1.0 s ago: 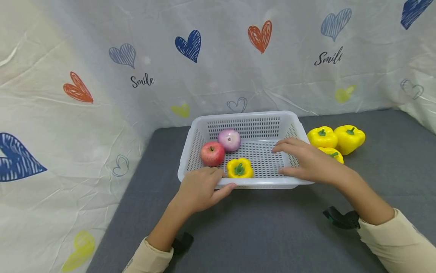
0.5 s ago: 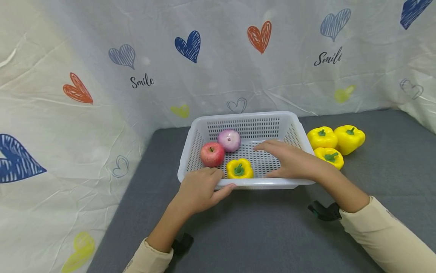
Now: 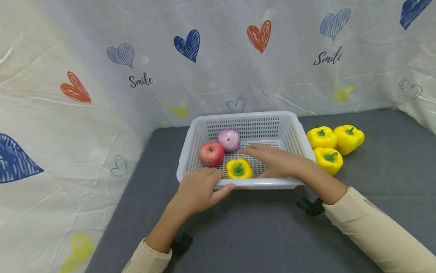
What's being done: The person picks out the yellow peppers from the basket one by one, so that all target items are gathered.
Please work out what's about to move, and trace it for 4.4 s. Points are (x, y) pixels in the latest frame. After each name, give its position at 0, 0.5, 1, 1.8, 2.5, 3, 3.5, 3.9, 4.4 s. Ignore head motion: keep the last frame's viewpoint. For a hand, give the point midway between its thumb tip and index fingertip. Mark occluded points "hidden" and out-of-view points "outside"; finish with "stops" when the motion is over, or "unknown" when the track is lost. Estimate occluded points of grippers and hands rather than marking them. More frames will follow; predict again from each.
yellow bell pepper: (239, 169) (239, 169) (239, 170) (247, 166) (258, 160) (264, 156) (276, 156) (284, 157) (299, 157)
right hand: (244, 169) (229, 176) (229, 175) (238, 170) (251, 162) (260, 156) (271, 157) (279, 158) (294, 159)

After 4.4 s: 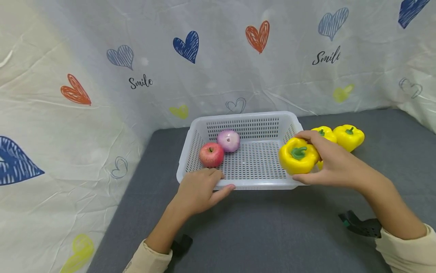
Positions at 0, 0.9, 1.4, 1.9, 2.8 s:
yellow bell pepper: (298, 156) (344, 153) (364, 154) (367, 159) (357, 161)
right hand: (293, 159) (341, 154) (359, 154) (361, 158) (352, 159)

